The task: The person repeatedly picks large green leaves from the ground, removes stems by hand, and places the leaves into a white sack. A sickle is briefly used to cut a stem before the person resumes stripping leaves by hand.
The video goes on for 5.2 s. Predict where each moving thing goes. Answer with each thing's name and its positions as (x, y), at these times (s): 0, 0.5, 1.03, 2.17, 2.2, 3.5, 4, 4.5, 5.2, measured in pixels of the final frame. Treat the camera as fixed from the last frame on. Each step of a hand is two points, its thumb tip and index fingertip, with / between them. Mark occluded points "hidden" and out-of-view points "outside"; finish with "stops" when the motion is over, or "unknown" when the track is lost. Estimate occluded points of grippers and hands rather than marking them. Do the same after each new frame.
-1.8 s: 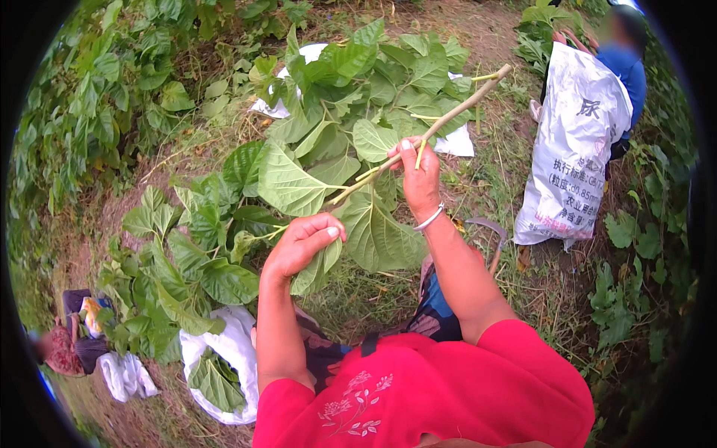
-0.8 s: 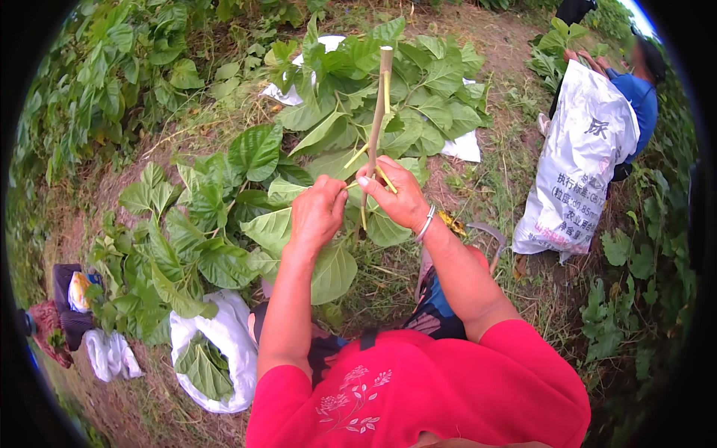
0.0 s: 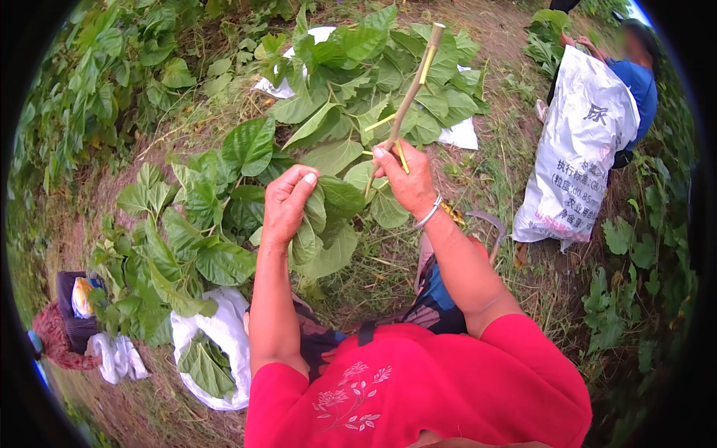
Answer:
long mulberry branch: (384, 155) (404, 147) (396, 153) (413, 127) (408, 128) (318, 161) (348, 152) (363, 151) (517, 180)
bunch of green leaves: (325, 224) (278, 220) (279, 229) (301, 229) (304, 235) (349, 227) (331, 224) (334, 220) (325, 209)
left hand: (310, 175)/(315, 176) (275, 181)/(263, 188) (335, 198)/(333, 192) (288, 178)/(290, 184) (299, 181)/(301, 185) (360, 188)/(357, 181) (346, 182)/(343, 177) (311, 175)/(316, 175) (289, 168)/(297, 169)
right hand: (377, 152)/(376, 154) (420, 124)/(416, 125) (410, 132)/(405, 131) (455, 120)/(448, 117) (452, 119)/(445, 117) (423, 132)/(415, 135) (415, 133)/(405, 137) (381, 140)/(373, 143) (582, 223)/(577, 222)

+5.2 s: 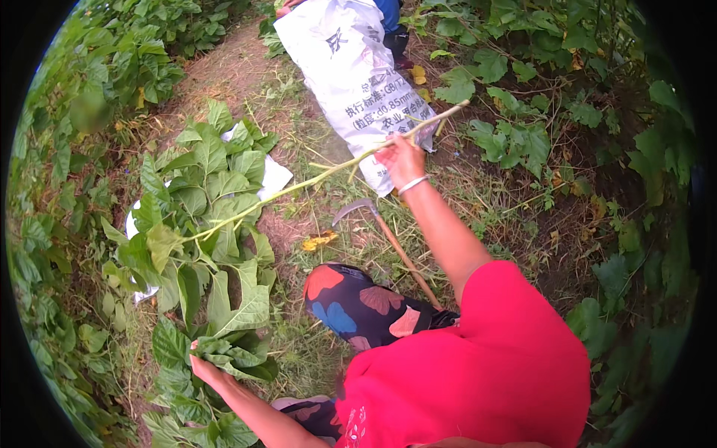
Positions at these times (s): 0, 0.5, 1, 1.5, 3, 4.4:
bunch of green leaves: (237, 342) (196, 422) outside outside hidden hidden
left hand: (192, 343)/(197, 338) outside outside outside outside outside
right hand: (398, 137)/(392, 142) (510, 223)/(514, 226) (257, 235)/(252, 229) outside/(295, 439) outside outside

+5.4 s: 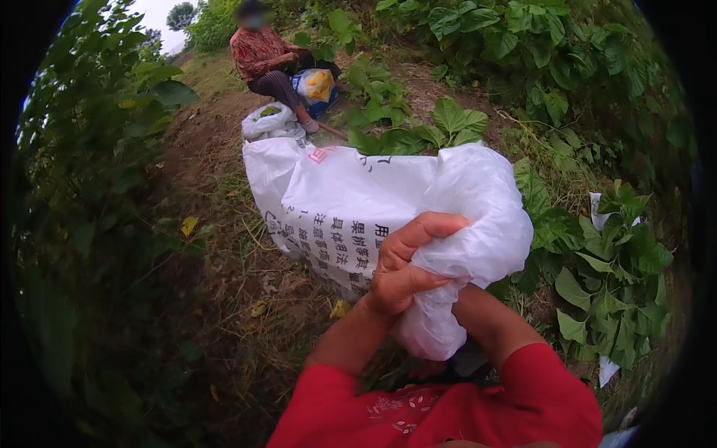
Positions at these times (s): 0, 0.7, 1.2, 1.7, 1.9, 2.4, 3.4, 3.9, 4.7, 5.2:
white sack with rolled rim: (387, 224) (369, 249) (471, 278) stops
branch with large glossy leaves: (536, 213) (536, 213) (536, 213) (533, 236) (531, 235) (517, 233) (635, 282) (630, 320) (625, 325) (621, 321)
left hand: (431, 284)/(456, 231) (283, 239)/(264, 227) (429, 243)/(433, 221) (483, 237)/(481, 229) (476, 237)/(471, 230) (465, 237)/(462, 232) (579, 252)/(577, 243) (552, 284)/(555, 274) (598, 281)/(605, 273) (595, 270)/(595, 273)
right hand: (385, 254)/(374, 235) (439, 267)/(433, 245) (568, 300)/(571, 280) (578, 321)/(584, 304) (573, 327)/(581, 311) (568, 318)/(571, 304) (632, 326)/(630, 316) (638, 312)/(634, 308) (598, 296)/(595, 291) (642, 320)/(641, 313)

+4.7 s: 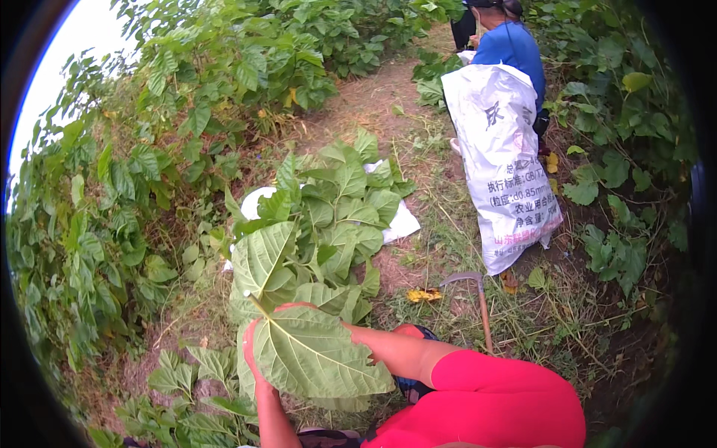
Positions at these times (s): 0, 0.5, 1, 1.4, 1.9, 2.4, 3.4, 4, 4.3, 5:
branch with large glossy leaves: (294, 330) (302, 316) (314, 314) (316, 317) (309, 324) (310, 327) (302, 332) (307, 337) stops
left hand: (269, 333)/(263, 322) (268, 321)/(272, 320) (295, 319)/(295, 314) (286, 316)/(294, 313) (295, 315)/(295, 312) (294, 326)/(295, 323) (275, 325)/(269, 317) (289, 321)/(285, 316) (283, 317)/(280, 317) (286, 316)/(288, 316)
right hand: (290, 323)/(287, 323) (313, 264)/(312, 256) (296, 292)/(295, 280) (296, 293)/(299, 288) (292, 314)/(296, 302) (296, 316)/(298, 305) (301, 297)/(297, 296) (303, 310)/(298, 311) (298, 313)/(294, 312) (301, 303)/(298, 302)

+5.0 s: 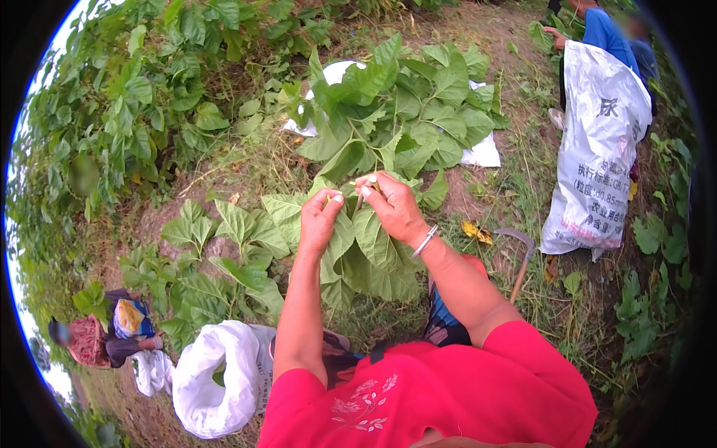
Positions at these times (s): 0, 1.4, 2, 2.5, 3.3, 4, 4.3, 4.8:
branch with large glossy leaves: (358, 230) (352, 233) (347, 229) (345, 234) stops
left hand: (341, 197)/(343, 197) (202, 340)/(198, 340) (327, 244)/(317, 224) (326, 251)/(323, 242) (327, 249)/(325, 243) (321, 248)/(319, 238) (319, 251)/(319, 246) (315, 247)/(316, 247)
right hand: (368, 188)/(365, 185) (355, 182)/(356, 179) (317, 211)/(315, 199) (313, 242)/(310, 225) (316, 243)/(311, 226) (318, 239)/(317, 224) stops

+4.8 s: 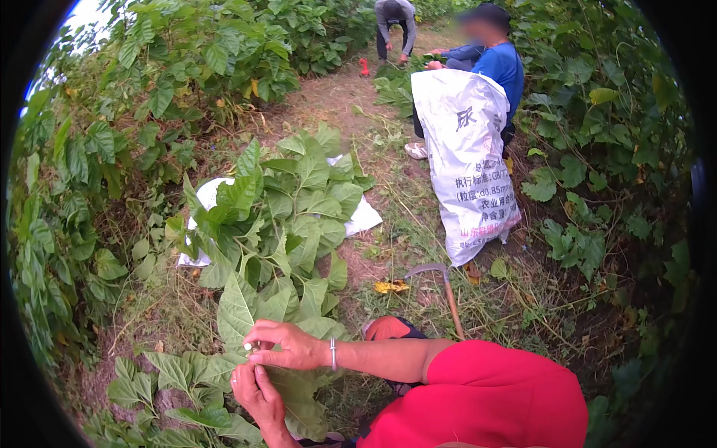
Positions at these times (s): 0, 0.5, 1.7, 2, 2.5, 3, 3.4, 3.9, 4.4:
branch with large glossy leaves: (274, 345) (276, 345) (275, 345) (280, 348) (273, 347) (277, 345) (269, 362) stops
large green leaf with stalk: hidden hidden hidden hidden (273, 408) (279, 411) (288, 409) (285, 409) (280, 410)
left hand: (259, 367)/(260, 367) (261, 366)/(262, 367) (260, 370)/(262, 372) (248, 367)/(254, 367) (215, 368)/(222, 376) (242, 368)/(240, 370) (265, 366)/(255, 363) (261, 371)/(254, 369) (256, 378)/(250, 376)
right hand: (257, 359)/(251, 346) (257, 360)/(251, 345) (256, 364)/(251, 349) (255, 367)/(252, 353) (265, 313)/(264, 314) (274, 286)/(281, 298) (253, 362)/(255, 359) (251, 352)/(252, 346) (257, 369)/(249, 364)

